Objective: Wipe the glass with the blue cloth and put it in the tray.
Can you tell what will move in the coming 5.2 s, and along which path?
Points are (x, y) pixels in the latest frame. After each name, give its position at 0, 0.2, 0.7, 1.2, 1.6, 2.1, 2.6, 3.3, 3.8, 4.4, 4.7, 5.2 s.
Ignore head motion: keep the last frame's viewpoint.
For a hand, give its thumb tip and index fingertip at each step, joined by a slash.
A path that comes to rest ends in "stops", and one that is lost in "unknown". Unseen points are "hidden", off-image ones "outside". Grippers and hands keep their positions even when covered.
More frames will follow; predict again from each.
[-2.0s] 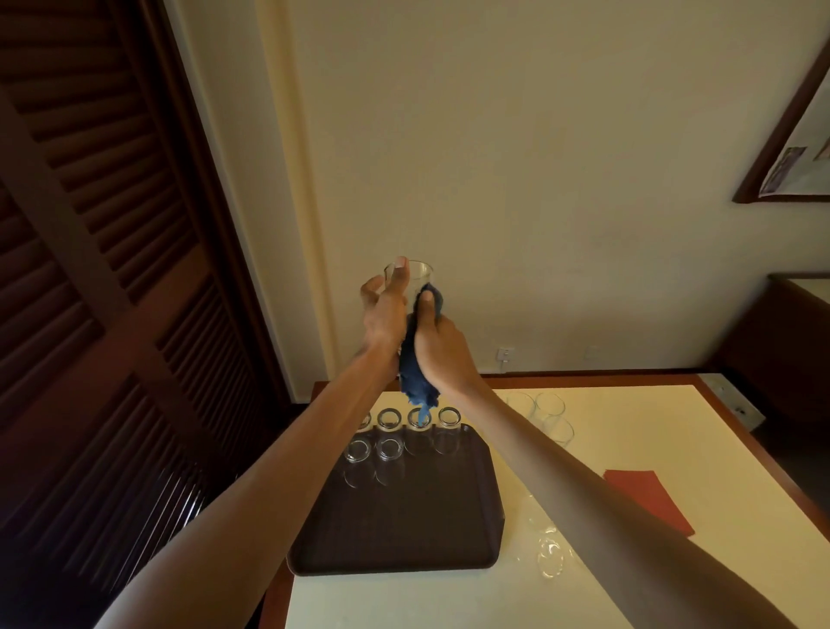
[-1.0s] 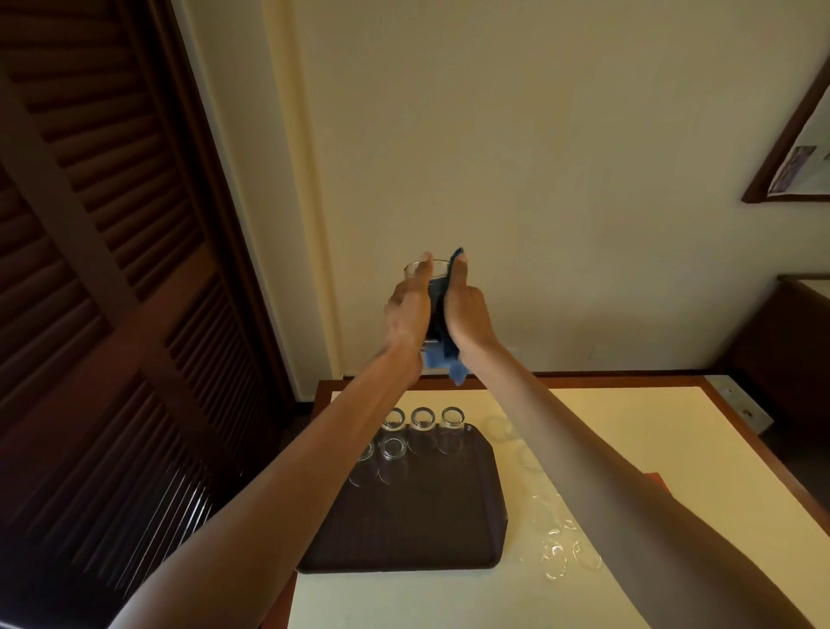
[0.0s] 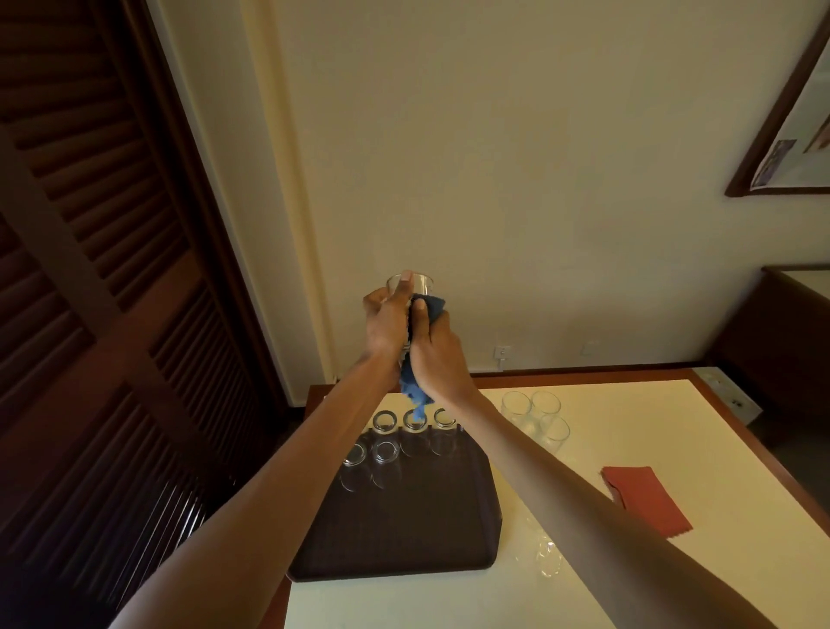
clear drinking glass: (412, 306) (422, 318) (417, 301) (413, 313) (408, 317) (409, 329) (408, 328) (401, 317) (399, 319) (411, 311) (410, 314) (417, 322)
blue cloth: (418, 353) (437, 320) (412, 373) (437, 329) (445, 343) (448, 355) (448, 362) (435, 342) (434, 344) (449, 348) (441, 347) (442, 348)
left hand: (409, 270)/(407, 291) (409, 281)/(431, 298) (425, 255)/(403, 267) (396, 272)/(400, 310) (395, 283)/(392, 307) (397, 291)/(397, 314) (400, 287)/(394, 309) (382, 281)/(389, 311) (378, 286)/(387, 314) (401, 269)/(391, 294) (395, 277)/(397, 300) (393, 287)/(392, 311)
right hand: (421, 301)/(411, 320) (444, 275)/(425, 309) (437, 312)/(402, 336) (454, 286)/(437, 310) (445, 296)/(420, 331) (442, 310)/(424, 349) (433, 326)/(413, 358) (444, 288)/(436, 317) (446, 292)/(432, 321) (441, 302)/(417, 338) (452, 298)/(423, 329) (459, 300)/(433, 324)

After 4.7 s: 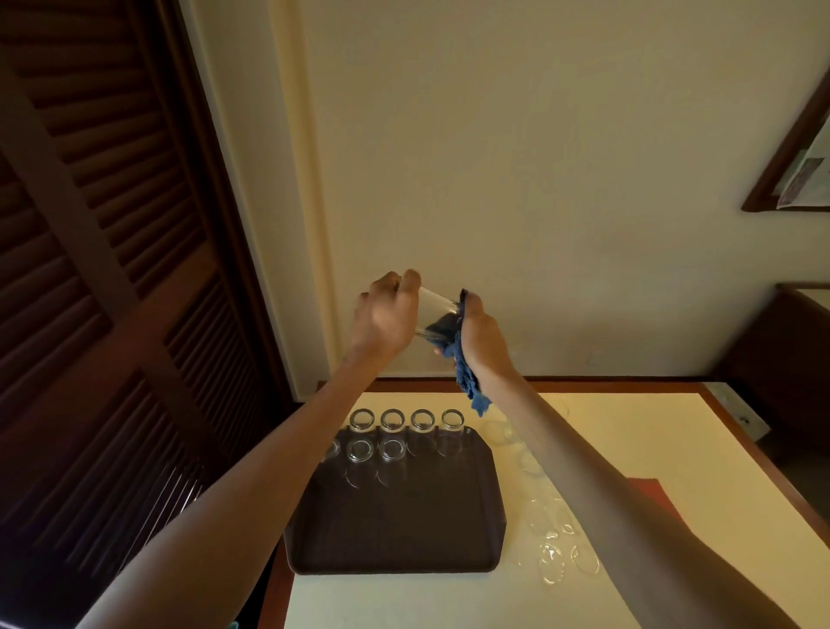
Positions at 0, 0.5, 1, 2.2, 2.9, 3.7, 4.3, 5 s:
clear drinking glass: (429, 313) (436, 321) (437, 357) (401, 519) stops
blue cloth: (456, 348) (457, 348) (478, 418) (459, 503) (417, 451) (411, 443) (416, 441) (439, 457)
left hand: (416, 276)/(415, 299) (413, 286)/(410, 309) (431, 329)/(413, 332) (402, 486)/(400, 475) (391, 427)/(385, 432) (389, 451)/(389, 429) (409, 424)/(410, 416) (399, 434)/(396, 425)
right hand: (470, 299)/(439, 329) (476, 301)/(450, 325) (491, 368)/(480, 402) (462, 489)/(462, 490) (437, 446)/(430, 437) (424, 457)/(426, 437) (414, 456)/(421, 450) (425, 456)/(430, 463)

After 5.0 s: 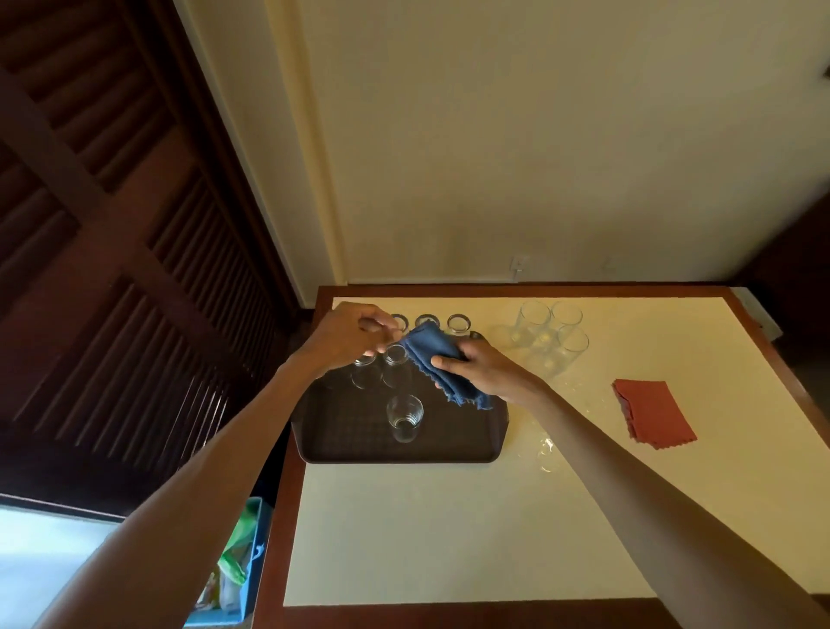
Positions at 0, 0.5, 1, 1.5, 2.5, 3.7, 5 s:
clear drinking glass: (405, 418) (401, 420) (410, 383) (414, 311) (446, 308) (422, 277) (411, 268)
blue cloth: (442, 363) (438, 421) (449, 401) (450, 324) (450, 323) (424, 275) (415, 263)
left hand: (399, 340)/(397, 331) (419, 450)/(399, 406) (416, 413)/(415, 367) (413, 290)/(421, 287) (424, 251)/(429, 280) (412, 238)/(421, 259) (401, 214)/(406, 245)
right hand: (428, 362)/(433, 369) (431, 403)/(433, 418) (431, 385)/(442, 409) (433, 311)/(434, 323) (426, 296)/(431, 331) (457, 256)/(459, 266) (450, 246)/(444, 249)

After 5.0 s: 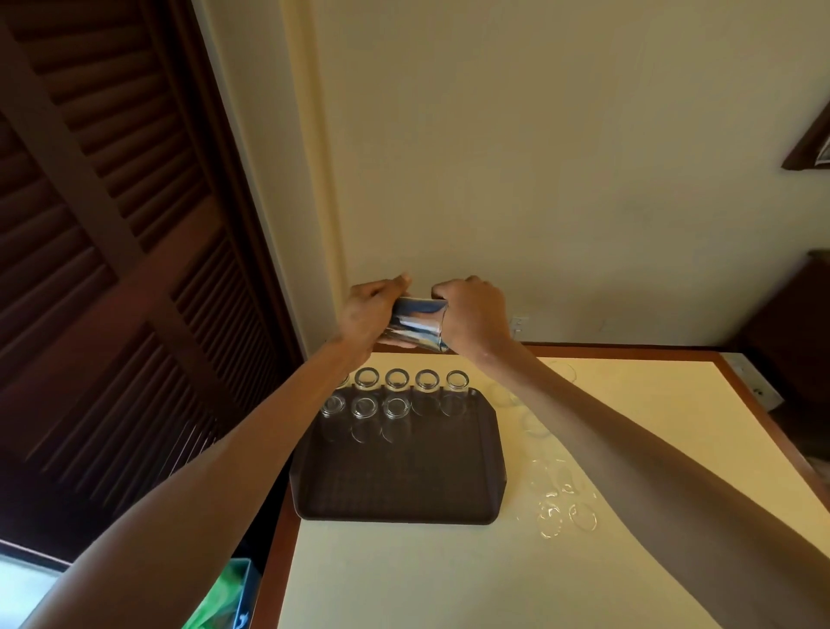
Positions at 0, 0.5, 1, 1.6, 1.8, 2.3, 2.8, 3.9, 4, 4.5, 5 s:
clear drinking glass: (414, 324) (403, 316) (416, 312) (421, 302) (417, 308) (434, 305) (437, 306) (468, 338) (458, 334) (428, 377) (429, 418)
blue cloth: (418, 320) (406, 316) (420, 329) (425, 319) (417, 314) (434, 317) (442, 327) (473, 349) (475, 360) (494, 393) (489, 402)
left hand: (406, 278)/(410, 304) (383, 261)/(399, 293) (392, 250)/(399, 287) (402, 250)/(411, 276) (401, 257)/(411, 280) (419, 248)/(424, 277) (423, 260)/(431, 282) (460, 300)/(458, 312) (457, 299)/(452, 308) (437, 352)/(421, 349) (445, 419)/(430, 391)
right hand: (449, 306)/(443, 309) (424, 299)/(433, 306) (398, 295)/(398, 334) (413, 300)/(415, 332) (411, 295)/(432, 320) (426, 296)/(428, 320) (425, 306)/(426, 339) (460, 331)/(464, 356) (459, 346)/(458, 371) (488, 375)/(483, 383) (495, 389)/(488, 387)

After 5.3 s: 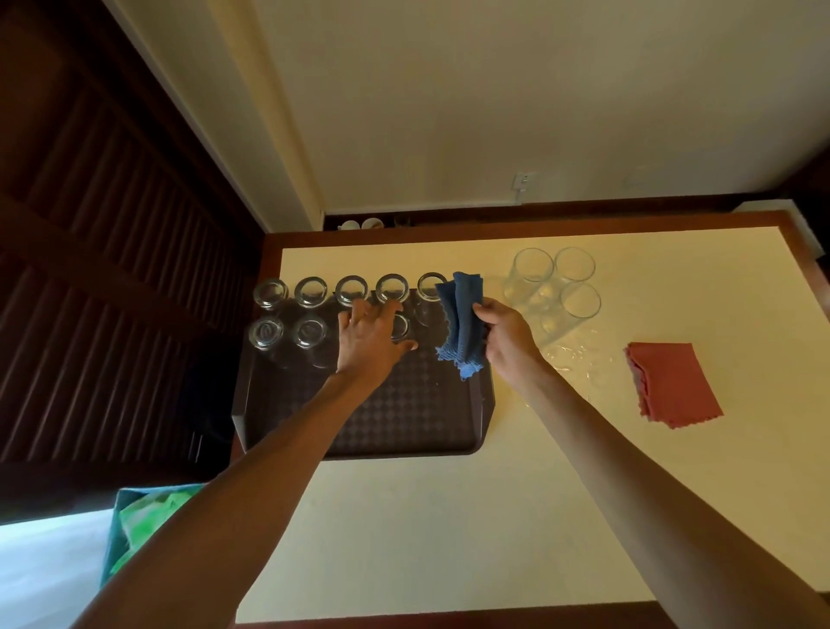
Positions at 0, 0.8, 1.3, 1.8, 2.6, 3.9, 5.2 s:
blue cloth: (462, 323) (651, 307) (655, 315) (617, 281) (434, 250) (357, 152) (432, 167)
clear drinking glass: (569, 310) (569, 310) (576, 307) (564, 264) (349, 221) (330, 195) (407, 170)
left hand: (416, 345)/(395, 306) (574, 313)/(548, 289) (602, 320)/(560, 297) (601, 267)/(554, 253) (367, 187)/(322, 191) (290, 112)/(380, 155) (387, 70)/(450, 149)
right hand: (474, 309)/(463, 303) (661, 270)/(644, 292) (691, 280)/(657, 286) (646, 245)/(605, 265) (446, 164)/(435, 212) (341, 124)/(350, 136) (450, 108)/(420, 169)

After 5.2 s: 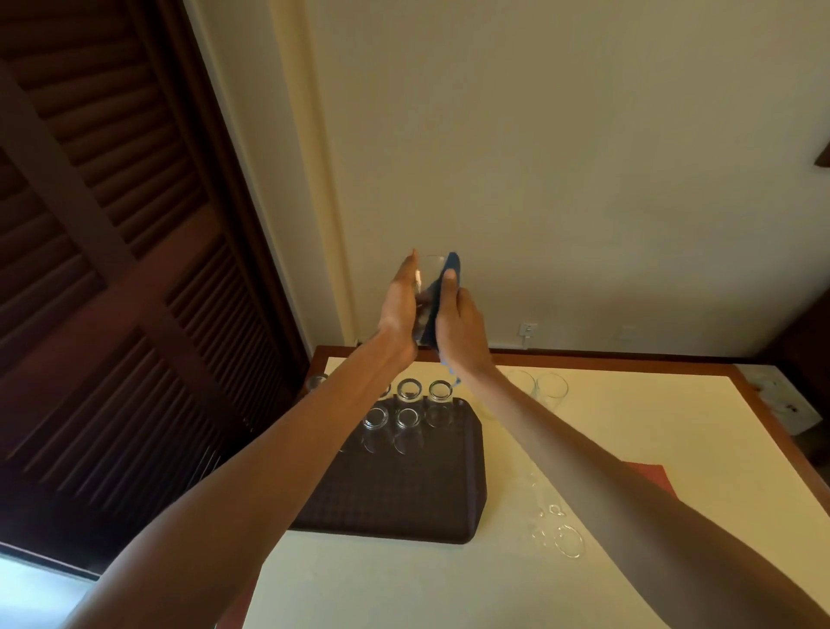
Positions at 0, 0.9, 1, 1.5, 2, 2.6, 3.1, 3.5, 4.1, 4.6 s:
blue cloth: (440, 301) (451, 292) (445, 300) (443, 298) (440, 289) (446, 279) (439, 284) (432, 311) (428, 298) (424, 309)
clear drinking glass: (427, 302) (437, 301) (433, 299) (431, 301) (432, 297) (438, 291) (431, 287) (421, 268) stops
left hand: (421, 258)/(450, 294) (436, 256)/(446, 285) (437, 250)/(435, 288) (406, 262)/(435, 275) (407, 246)/(419, 276) (410, 238)/(427, 261) (392, 240)/(422, 262) (409, 212)/(417, 249) (390, 227)/(396, 253) (403, 226)/(422, 255)
right hand: (449, 275)/(434, 302) (462, 254)/(443, 283) (457, 258)/(430, 294) (457, 258)/(431, 294) (454, 245)/(431, 275) (469, 230)/(436, 270) (459, 238)/(429, 280) (447, 255)/(417, 288) (438, 247)/(422, 284) (438, 257)/(415, 291)

